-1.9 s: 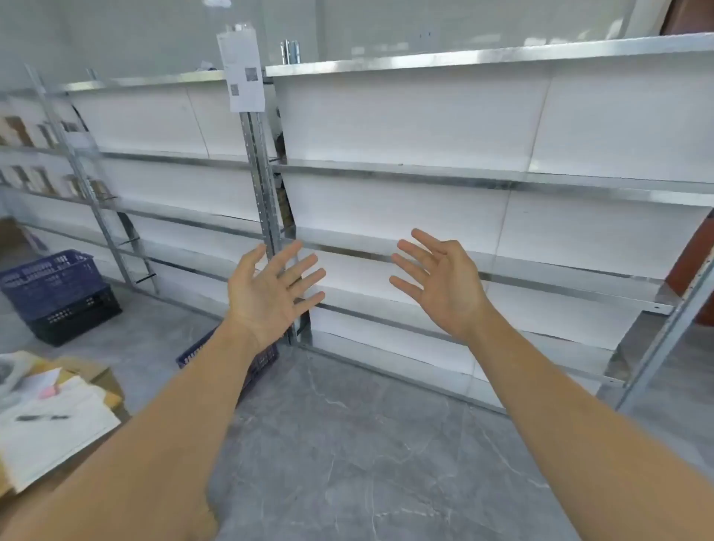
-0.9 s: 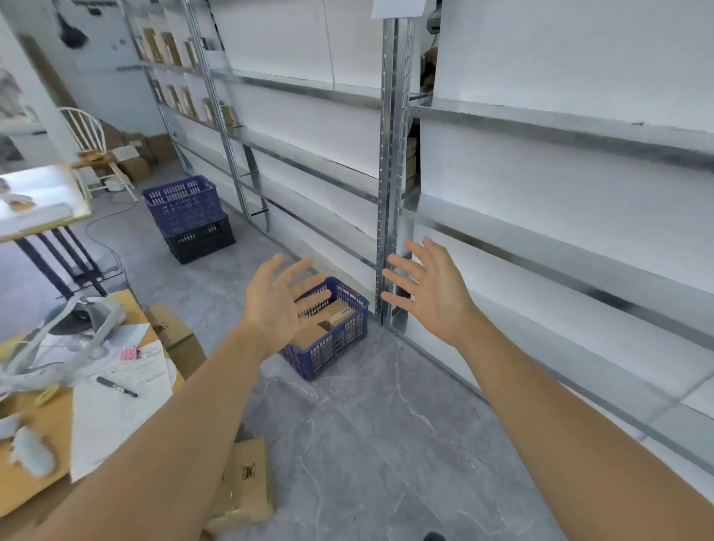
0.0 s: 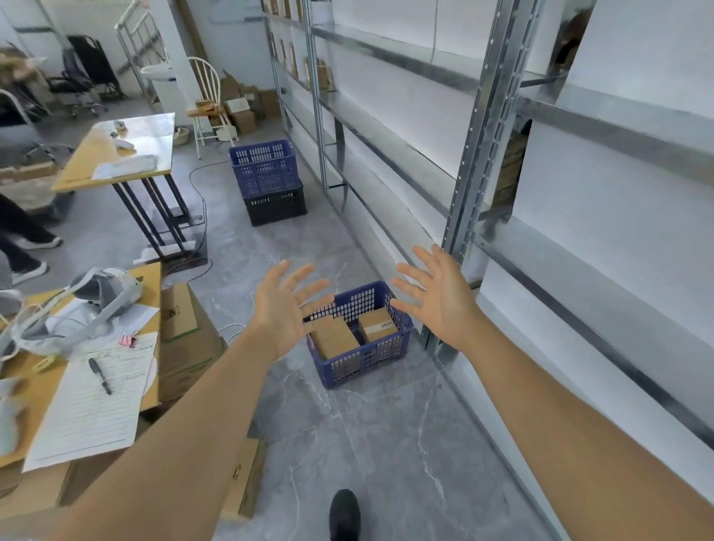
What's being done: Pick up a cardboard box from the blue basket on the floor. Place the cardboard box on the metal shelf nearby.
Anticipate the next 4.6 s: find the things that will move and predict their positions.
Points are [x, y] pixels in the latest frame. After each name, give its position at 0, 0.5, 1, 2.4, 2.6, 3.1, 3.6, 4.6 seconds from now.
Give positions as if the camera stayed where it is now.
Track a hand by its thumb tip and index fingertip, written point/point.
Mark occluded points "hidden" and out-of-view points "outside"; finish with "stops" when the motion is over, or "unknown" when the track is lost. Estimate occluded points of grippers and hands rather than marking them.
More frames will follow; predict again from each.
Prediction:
larger cardboard box marked 7786: [332, 338] [332, 338] [332, 338] [332, 338] [332, 338] [332, 338] [335, 337] [344, 252]
left hand: [290, 263]/[318, 268] [274, 234]/[296, 238] [265, 223]/[283, 230] [307, 294]/[310, 300] [311, 309]/[315, 316] [318, 331]/[318, 342] [320, 336]/[321, 344] [320, 259]/[325, 257]
right hand: [429, 247]/[412, 249] [377, 205]/[370, 213] [357, 194]/[348, 203] [350, 274]/[346, 280] [348, 291]/[345, 297] [347, 313]/[347, 318] [349, 323]/[351, 330] [363, 238]/[361, 244]

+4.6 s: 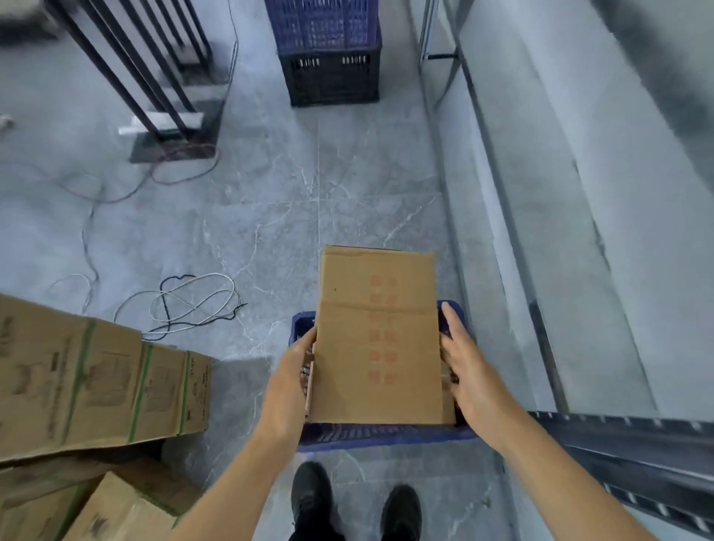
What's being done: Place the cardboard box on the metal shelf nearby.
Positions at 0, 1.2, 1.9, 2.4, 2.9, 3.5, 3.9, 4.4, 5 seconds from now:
larger cardboard box marked 7786: [377, 336] [123, 367] [33, 508] outside hidden hidden hidden hidden hidden

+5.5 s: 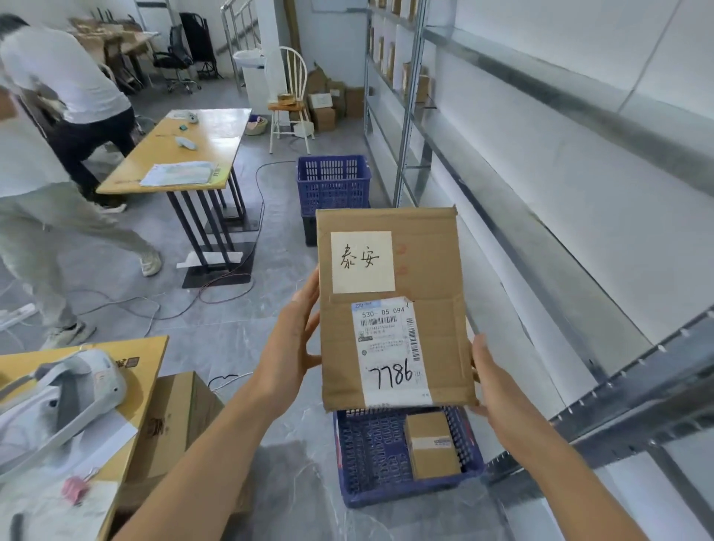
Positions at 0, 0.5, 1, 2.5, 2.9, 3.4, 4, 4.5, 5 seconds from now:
larger cardboard box marked 7786: [394, 308] [475, 337] [651, 409] hidden hidden hidden hidden hidden hidden
left hand: [303, 285]/[324, 260] [383, 316]/[391, 287] [519, 345]/[560, 350] unknown
right hand: [476, 335]/[436, 339] [567, 361]/[515, 350] outside unknown

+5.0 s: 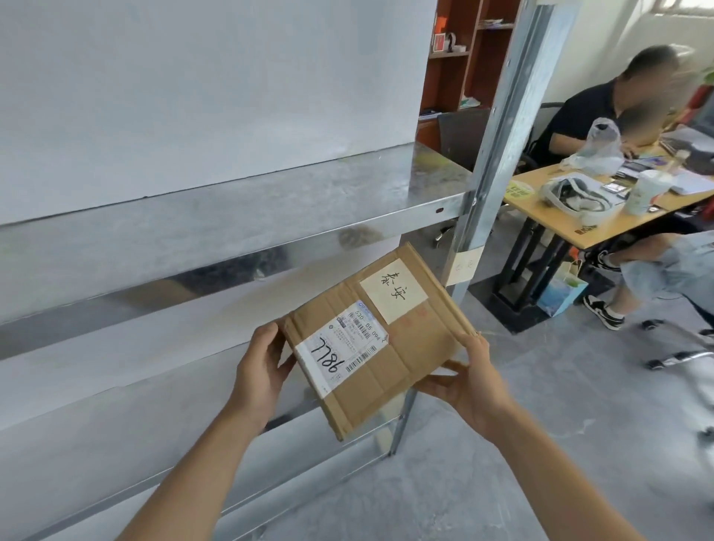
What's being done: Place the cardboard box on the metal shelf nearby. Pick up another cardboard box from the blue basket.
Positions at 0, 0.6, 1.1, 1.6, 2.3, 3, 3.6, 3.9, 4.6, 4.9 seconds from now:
larger cardboard box marked 7786: [377, 339] [366, 322] [365, 320] [369, 316] [369, 316] hidden hidden hidden hidden hidden
left hand: [274, 329]/[294, 322] [291, 308]/[304, 305] [299, 311]/[323, 312] [289, 318]/[299, 318] outside/[2, 513] unknown
right hand: [451, 332]/[458, 326] [424, 321]/[427, 318] [414, 319]/[427, 327] [414, 316]/[413, 336] [230, 339]/[193, 350] unknown

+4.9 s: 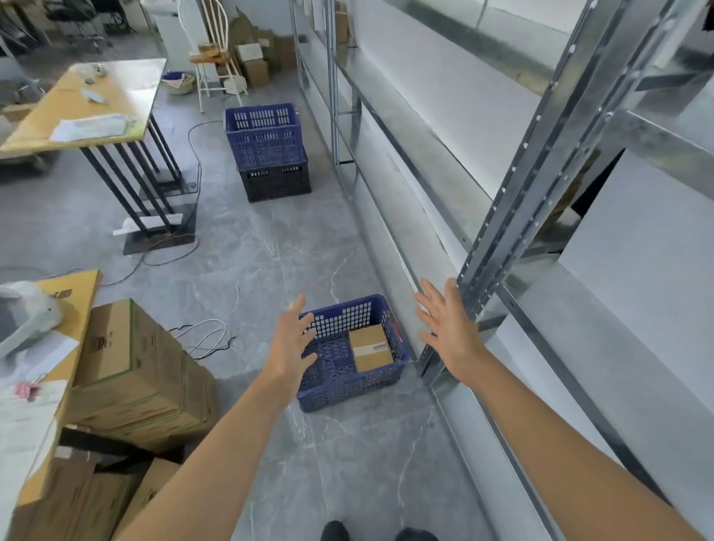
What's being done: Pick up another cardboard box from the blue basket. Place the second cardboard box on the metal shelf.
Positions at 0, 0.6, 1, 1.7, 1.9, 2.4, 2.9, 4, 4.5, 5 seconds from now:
smaller cardboard box with white tape: [370, 348] [370, 348] [370, 348] [370, 348] [370, 348] [369, 347] [354, 302] [328, 206] [343, 207] [316, 204]
left hand: [298, 299]/[303, 296] [318, 262]/[321, 266] [323, 268]/[323, 272] [340, 327]/[339, 333] [345, 332]/[344, 339] [351, 341]/[353, 351] [328, 307]/[337, 308] [317, 221]/[308, 217] [321, 217]/[315, 204] [295, 189]/[287, 187]
right hand: [449, 280]/[423, 280] [416, 231]/[405, 235] [398, 253]/[393, 257] [377, 311]/[372, 320] [379, 323]/[379, 334] [381, 332]/[385, 341] [372, 290]/[361, 296] [340, 216]/[346, 202] [362, 215]/[357, 214] [357, 217]/[354, 199]

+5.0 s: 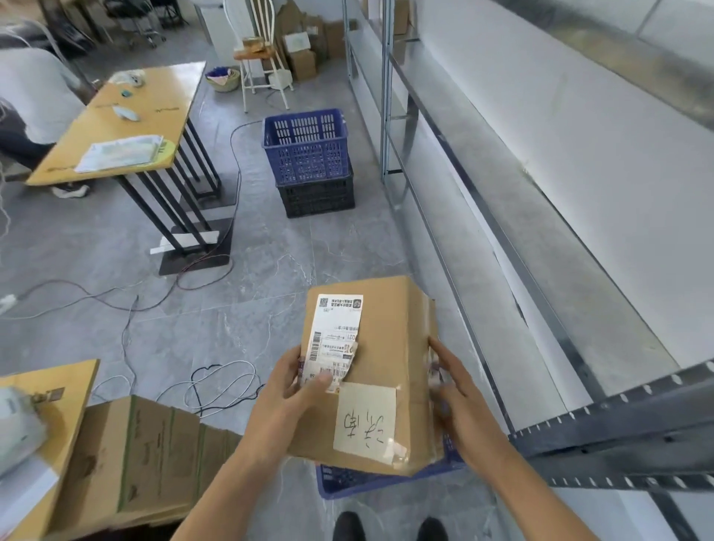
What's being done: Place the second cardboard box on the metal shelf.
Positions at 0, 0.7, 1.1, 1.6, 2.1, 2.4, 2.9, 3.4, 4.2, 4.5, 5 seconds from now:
smaller cardboard box with white tape: [366, 374] [395, 355] [381, 357] [358, 328] [364, 335] [354, 334] [346, 300] [357, 319] [562, 364] outside hidden
left hand: [332, 376]/[320, 340] [321, 345]/[330, 317] [302, 305]/[321, 306] [268, 312]/[268, 303] [283, 326]/[285, 292] [260, 291]/[281, 281] [269, 296]/[279, 263] [275, 313]/[293, 278] [462, 307]/[479, 291] [583, 347]/[619, 327] unknown
right hand: [430, 378]/[425, 338] [440, 328]/[423, 330] [442, 306]/[445, 281] [454, 297]/[441, 303] [434, 322]/[439, 308] [448, 307]/[423, 307] [427, 318]/[401, 311] [436, 321]/[408, 312] outside/[653, 345] outside unknown

